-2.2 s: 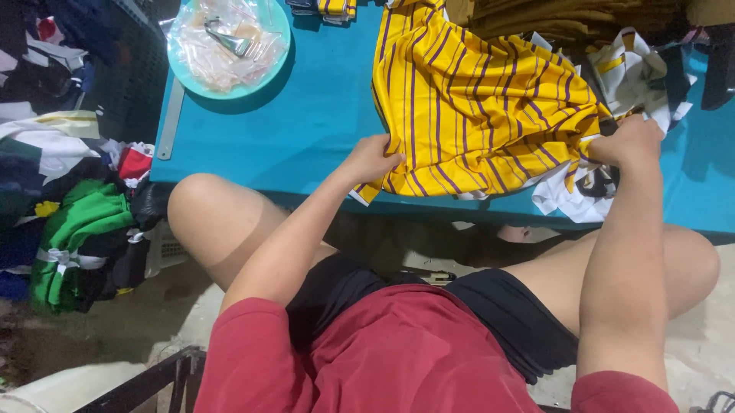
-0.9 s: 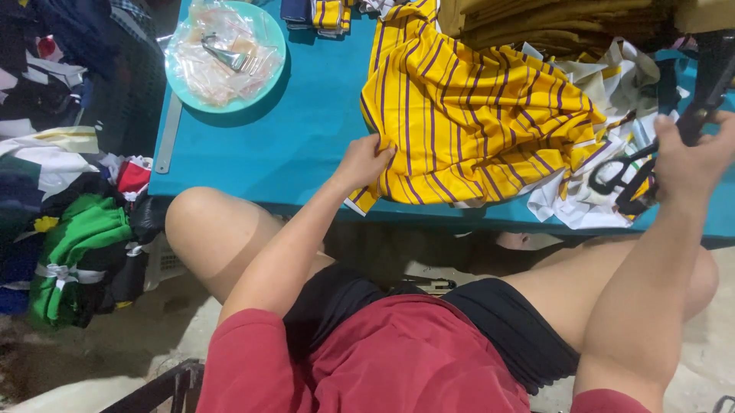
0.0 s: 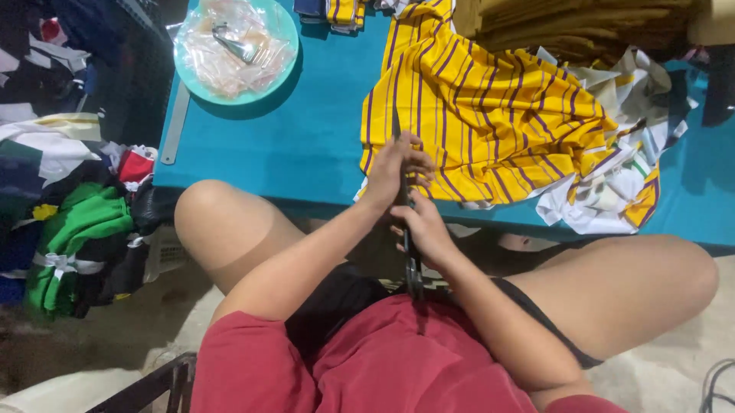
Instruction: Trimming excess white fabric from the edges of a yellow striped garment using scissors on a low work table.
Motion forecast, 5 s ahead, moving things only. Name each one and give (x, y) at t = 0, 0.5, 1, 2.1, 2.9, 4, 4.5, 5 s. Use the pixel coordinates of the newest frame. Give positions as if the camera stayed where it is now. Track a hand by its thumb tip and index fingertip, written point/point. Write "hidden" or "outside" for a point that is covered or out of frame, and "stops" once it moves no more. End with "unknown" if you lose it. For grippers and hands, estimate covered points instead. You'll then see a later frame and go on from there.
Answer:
large black scissors: (405, 204) (384, 190) (397, 202) (607, 91) (593, 91) (591, 94) stops
left hand: (400, 131)/(412, 139) (364, 124)/(378, 147) (390, 132)/(398, 153) (397, 177)/(403, 175) (400, 177)/(402, 174) (395, 180)/(378, 155) (386, 176)/(375, 166) (385, 175)/(374, 167)
right hand: (390, 205)/(397, 202) (414, 220)/(419, 199) (403, 260)/(395, 222) (590, 145)/(620, 108) (573, 141)/(608, 110) (572, 144)/(608, 113) stops

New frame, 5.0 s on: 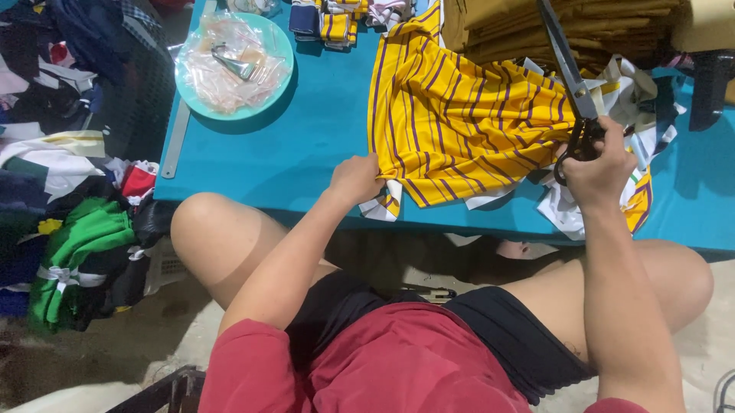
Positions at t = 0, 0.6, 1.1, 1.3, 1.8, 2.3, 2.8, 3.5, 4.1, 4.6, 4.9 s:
large black scissors: (582, 98) (608, 93) (582, 107) (561, 124) (510, 123) (552, 107) (611, 94) (509, 119) (535, 104) (574, 101) (557, 110)
left hand: (386, 182)/(375, 174) (393, 168)/(391, 131) (386, 174)/(403, 163) (389, 180)/(404, 173) (377, 146)/(397, 139) (396, 177)/(388, 161) (394, 138)/(395, 141) (375, 166)/(402, 149) (376, 133)/(392, 121) (379, 150)/(396, 145) (388, 141)/(396, 134)
right hand: (565, 147)/(599, 116) (586, 137)/(624, 108) (554, 150)/(593, 129) (537, 166)/(569, 155) (515, 170)/(534, 145) (534, 156)/(569, 127) (567, 133)/(612, 114) (509, 161)/(531, 134) (532, 147)/(547, 125) (535, 141)/(572, 122) (528, 153)/(566, 132)

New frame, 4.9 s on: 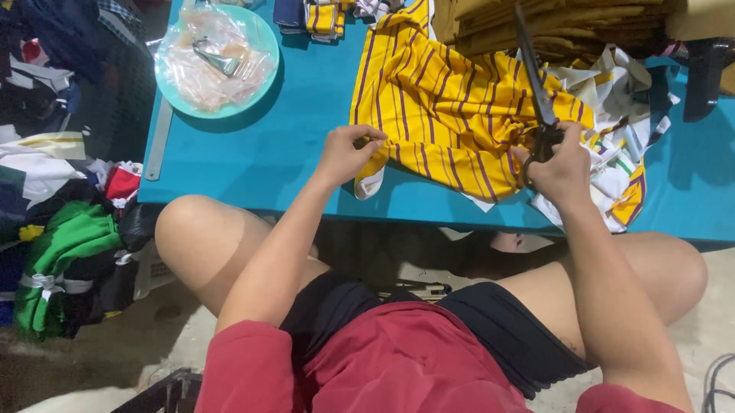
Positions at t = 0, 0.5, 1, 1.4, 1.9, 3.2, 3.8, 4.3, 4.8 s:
large black scissors: (543, 109) (512, 108) (561, 91) (594, 96) (570, 99) (511, 126) (522, 112) (602, 105) (545, 117)
left hand: (376, 143)/(383, 136) (377, 167)/(388, 173) (396, 188)/(407, 188) (400, 180)/(405, 179) (391, 166)/(399, 167) (362, 147)/(384, 130) (370, 174)/(392, 158) (390, 167)/(399, 167) (393, 185)/(406, 180)
right hand: (516, 151)/(552, 130) (509, 151)/(532, 126) (531, 133)/(572, 110) (547, 131)/(591, 118) (533, 139)/(574, 122) (503, 170)/(531, 147) (525, 160)/(542, 132) (560, 140)/(597, 128) (531, 173)/(537, 142)

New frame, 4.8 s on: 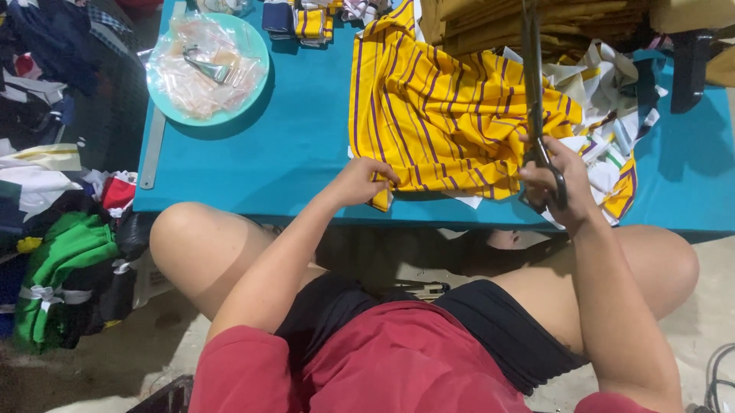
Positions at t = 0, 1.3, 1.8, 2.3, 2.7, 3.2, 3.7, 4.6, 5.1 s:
large black scissors: (534, 115) (429, 230) (420, 228) (415, 224) stops
left hand: (386, 185)/(398, 180) (379, 150)/(382, 113) (399, 177)/(394, 124) (399, 180)/(391, 122) (399, 180)/(393, 122) (387, 154)/(390, 124) (390, 166)/(390, 124) stops
right hand: (522, 170)/(527, 139) (470, 280)/(437, 252) (441, 267)/(416, 238) (426, 267)/(412, 237) (421, 267)/(415, 238) stops

